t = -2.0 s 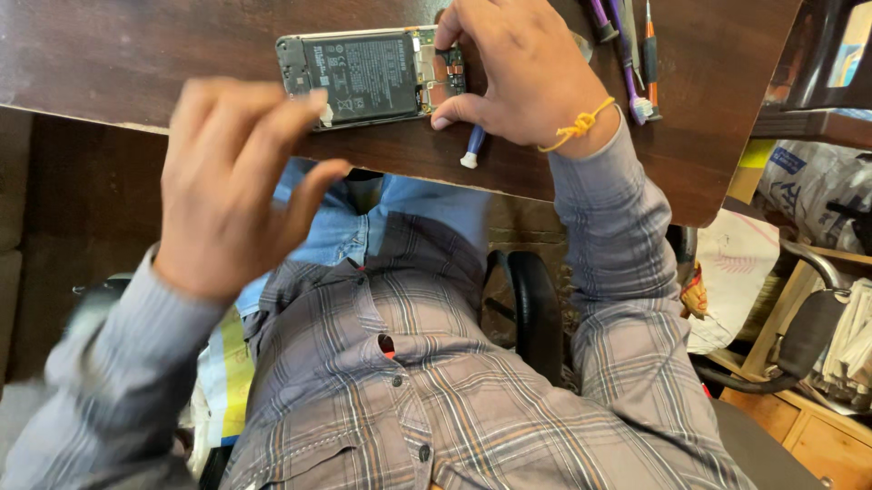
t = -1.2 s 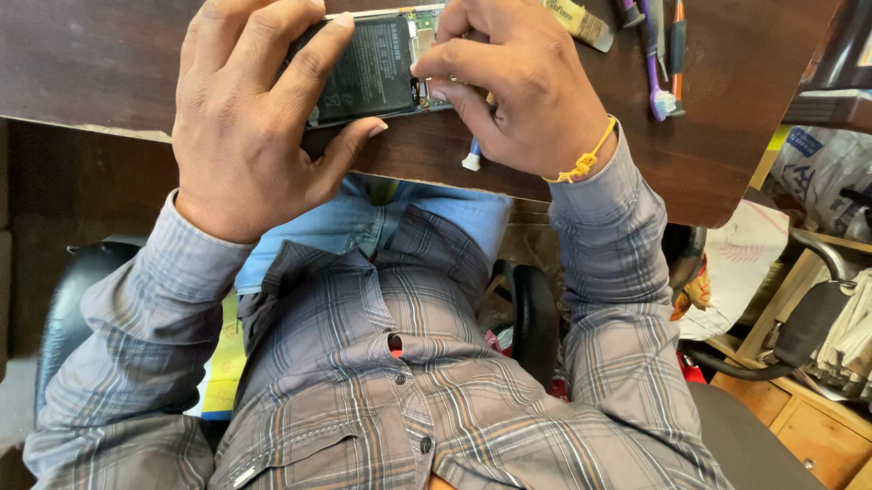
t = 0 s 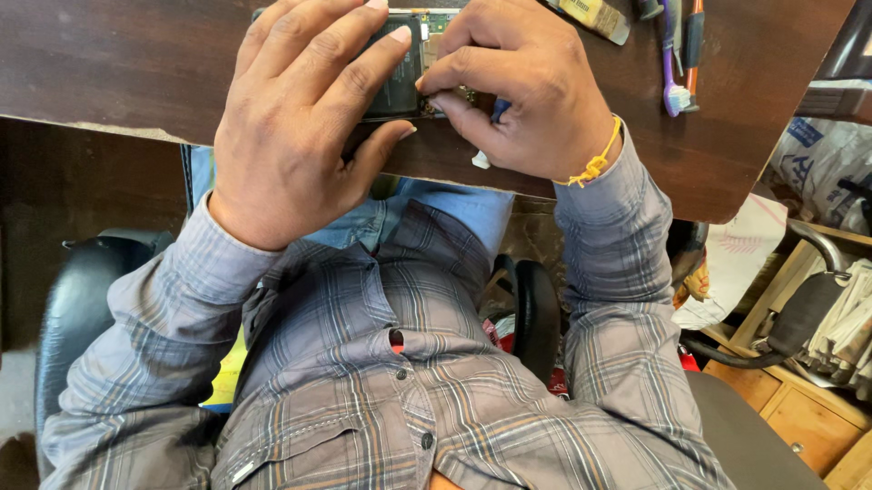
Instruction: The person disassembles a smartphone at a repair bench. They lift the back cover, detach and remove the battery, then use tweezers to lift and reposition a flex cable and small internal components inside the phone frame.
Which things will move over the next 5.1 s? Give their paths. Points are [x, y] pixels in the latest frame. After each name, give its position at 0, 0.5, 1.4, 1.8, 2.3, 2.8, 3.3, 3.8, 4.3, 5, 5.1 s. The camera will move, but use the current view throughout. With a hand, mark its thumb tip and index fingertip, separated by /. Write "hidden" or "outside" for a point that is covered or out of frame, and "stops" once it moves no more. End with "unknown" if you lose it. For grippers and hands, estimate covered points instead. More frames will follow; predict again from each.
opened smartphone frame: [388, 65] [385, 70] [383, 67] [387, 66] [385, 65] [405, 83] [399, 71] [394, 72] [396, 75] [424, 80] [419, 77]
black phone battery: [388, 75] [388, 75] [388, 75] [388, 75] [367, 80] [400, 108] [395, 94] [390, 93] [394, 93] [419, 94] [412, 87]
metal tweezers: hidden hidden hidden hidden hidden hidden [570, 105] [570, 105] [570, 105] [589, 112] [597, 115]
left hand: [384, 132]/[390, 44] [386, 136]/[381, 23] [379, 132]/[375, 21] [389, 135]/[371, 24] [343, 165]/[301, 46] [402, 205]/[373, 143] [391, 180]/[379, 132] [389, 172]/[364, 126] [382, 172]/[362, 132] [435, 185]/[349, 81] [418, 176]/[332, 80]
right hand: [448, 97]/[442, 88] [432, 95]/[449, 78] [466, 58]/[436, 39] [472, 54]/[437, 32] [448, 97]/[444, 76] [456, 54]/[464, 46] [427, 50]/[413, 37] [426, 28]/[414, 32] [426, 20]/[413, 19] [594, 127]/[605, 122] [601, 127]/[616, 124]

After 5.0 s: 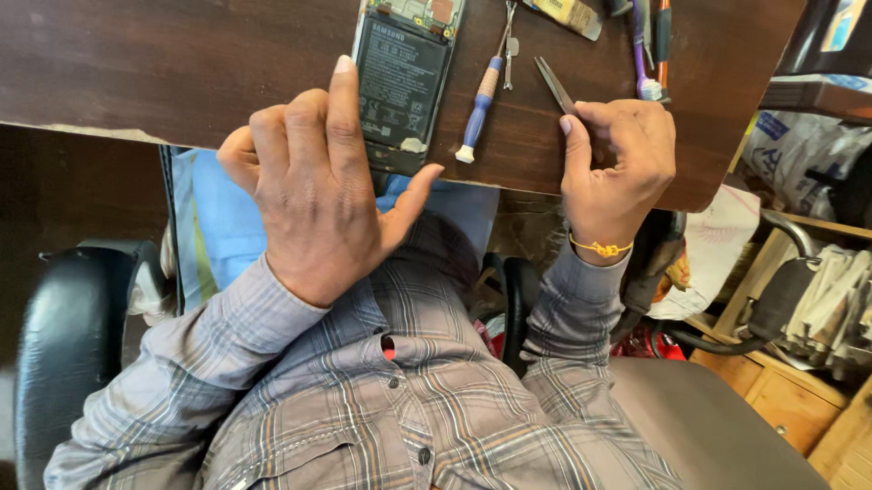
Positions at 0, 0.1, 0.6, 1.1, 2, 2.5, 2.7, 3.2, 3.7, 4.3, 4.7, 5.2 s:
opened smartphone frame: [405, 73] [399, 69] [373, 58] stops
black phone battery: [401, 87] [393, 81] [362, 66] [355, 51] [348, 43] [345, 44] [346, 45] [349, 44] [338, 43] [340, 53] [341, 53] [350, 52]
metal tweezers: [567, 103] [574, 106] [587, 130] [517, 52] [477, 38] [472, 33] [474, 31] [477, 32] [465, 41] [476, 39] [476, 39] [484, 35]
left hand: [420, 178]/[331, 74] [403, 169]/[314, 73] [304, 162]/[259, 45] [298, 121]/[263, 6] [295, 113]/[264, 9] [296, 113]/[267, 16] [297, 111]/[267, 20] [291, 117]/[268, 18] [282, 115]/[258, 17] [281, 119]/[257, 24] [276, 124]/[255, 27] [284, 127]/[258, 23]
right hand: [572, 118]/[582, 113] [578, 118]/[592, 114] [573, 145]/[598, 120] [522, 63]/[540, 42] [489, 47]/[483, 34] [511, 45]/[492, 46] [506, 41]/[489, 39] [503, 38]/[490, 42] [513, 63]/[484, 55] [487, 33]/[488, 47] [483, 32]/[489, 47] [490, 33]/[497, 42]

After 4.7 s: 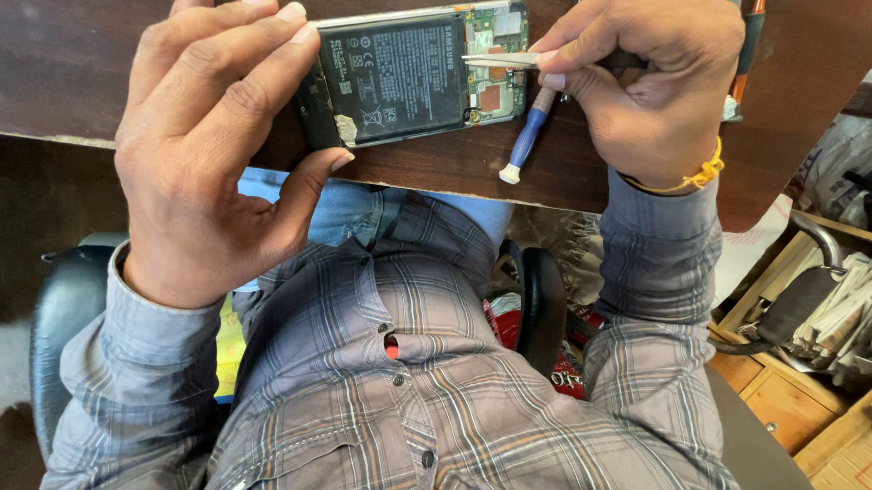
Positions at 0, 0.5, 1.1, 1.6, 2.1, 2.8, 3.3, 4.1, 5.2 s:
black phone battery: [392, 79] [398, 74] [386, 81] [372, 82] outside outside stops
metal tweezers: [549, 61] [557, 55] [552, 49] hidden hidden [703, 19] [725, 28] [647, 148] [636, 137]
short black and orange flex cable: hidden hidden hidden [444, 143] [444, 143] [444, 143] [444, 143] [444, 143] [413, 119]
left hand: [312, 156]/[298, 57] [320, 160]/[301, 54] [375, 156]/[379, 50] [410, 184]/[381, 70] [279, 48]/outside unknown
right hand: [556, 49]/[562, 72] [565, 54]/[575, 68] [576, 67]/[586, 72] unknown

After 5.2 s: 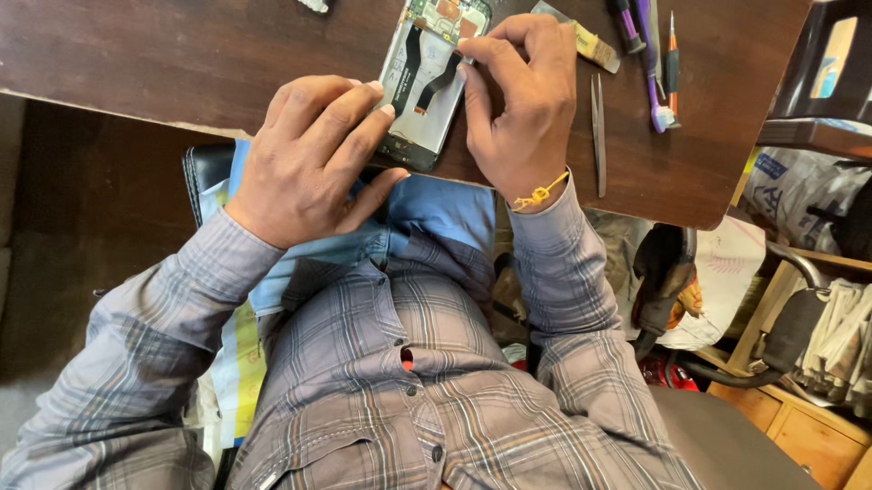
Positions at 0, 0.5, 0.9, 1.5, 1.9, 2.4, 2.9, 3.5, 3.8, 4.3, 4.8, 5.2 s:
opened smartphone frame: [431, 72] [432, 67] [425, 65] [426, 60] [434, 52] [435, 58] [434, 63] [446, 69] stops
metal tweezers: [598, 136] [598, 136] [598, 136] [598, 136] [598, 136] [598, 136] [598, 136] [600, 127] [599, 129] [638, 141] [673, 161] [670, 171]
long black and orange flex cable: [407, 73] [407, 73] [408, 62] [394, 118] [385, 171] [407, 155] [415, 172] [422, 171] [421, 169] [415, 169] [432, 83] [445, 68]
short black and orange flex cable: [437, 83] [432, 69] [442, 57] [416, 91] [400, 112] [434, 104] [446, 112] [479, 108] [478, 99] [477, 79] [477, 79] [487, 73]
left hand: [402, 170]/[385, 105] [402, 156]/[388, 97] [400, 153]/[383, 94] [400, 153]/[375, 100] [395, 153]/[401, 68] [411, 135]/[430, 88] [403, 145]/[441, 107] [418, 141]/[459, 104] [421, 143]/[466, 108] [425, 146]/[461, 114] [481, 129]/[474, 42] [485, 102]/[478, 58]
right hand: [470, 65]/[469, 49] [452, 76]/[460, 54] [412, 56]/outside [410, 123]/[407, 80] [413, 169]/[405, 120] [419, 192]/[417, 158] [453, 184]/[450, 162] [615, 147]/[628, 141] [601, 153]/[617, 148] [644, 153]/[653, 162] [694, 157]/[697, 163] [714, 171]/[701, 169]

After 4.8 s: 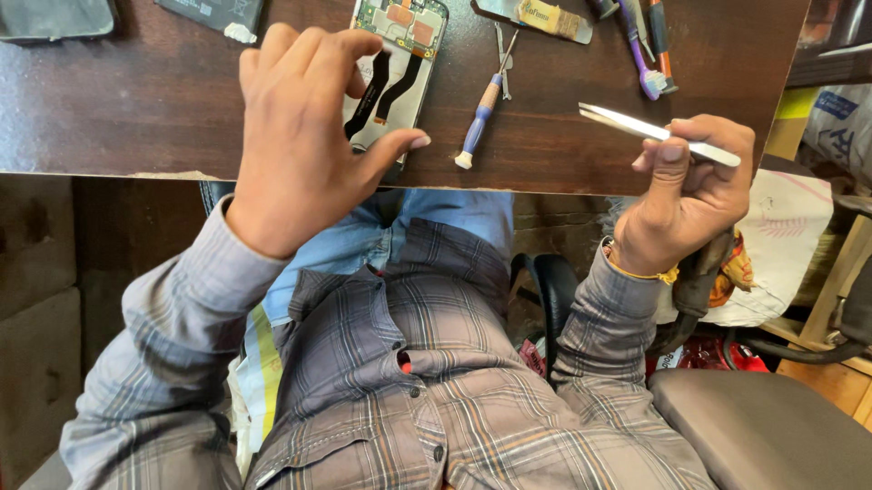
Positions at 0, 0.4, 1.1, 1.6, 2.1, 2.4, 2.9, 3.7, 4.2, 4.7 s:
opened smartphone frame: [388, 82] [389, 79] [385, 79] [378, 83] [370, 81] [371, 76] [360, 76] [353, 80] stops
metal tweezers: [659, 135] [657, 150] [654, 136] [632, 148] [455, 124] [449, 123] stops
long black and orange flex cable: [371, 95] [384, 78] [384, 139] [356, 203] [346, 203] [342, 199] [337, 194] stops
short black and orange flex cable: [398, 88] [408, 79] [405, 157] [368, 199] [365, 184] [361, 176] [354, 172] stops
left hand: [414, 139]/[375, 53] [416, 109]/[390, 67] [377, 174]/[397, 121] [349, 192]/[388, 144] [343, 193]/[376, 136] [338, 190]/[370, 130] [337, 179]/[365, 123] [343, 171]/[359, 124] stops
right hand: [670, 131]/[678, 136] [690, 146]/[678, 145] [645, 138]/[667, 115] [607, 145]/[642, 135] [437, 121]/[444, 114] [426, 115]/[431, 111] [426, 113]/[431, 106] [422, 113]/[426, 108] [420, 114]/[428, 107] [428, 114]/[436, 105]

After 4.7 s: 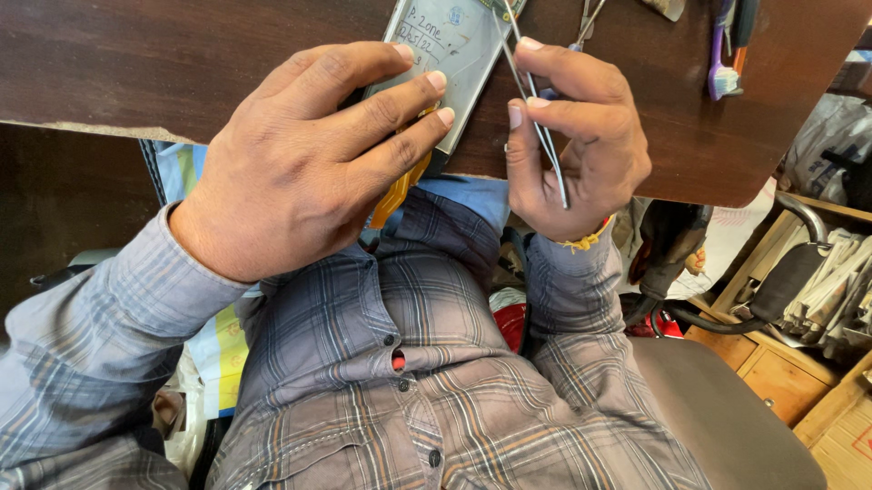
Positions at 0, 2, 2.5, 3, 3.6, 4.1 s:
opened smartphone frame: [440, 44] [452, 31] [449, 27] [445, 22] [447, 17] [456, 16]
metal tweezers: [537, 106] hidden hidden outside outside outside
long black and orange flex cable: [388, 200] [389, 194] [388, 188] [374, 195] stops
left hand: [401, 162]/[435, 110] [407, 154]/[446, 93] [406, 148]/[441, 90] [399, 144]/[431, 89] [397, 138]/[430, 84] [412, 145]/[441, 92]

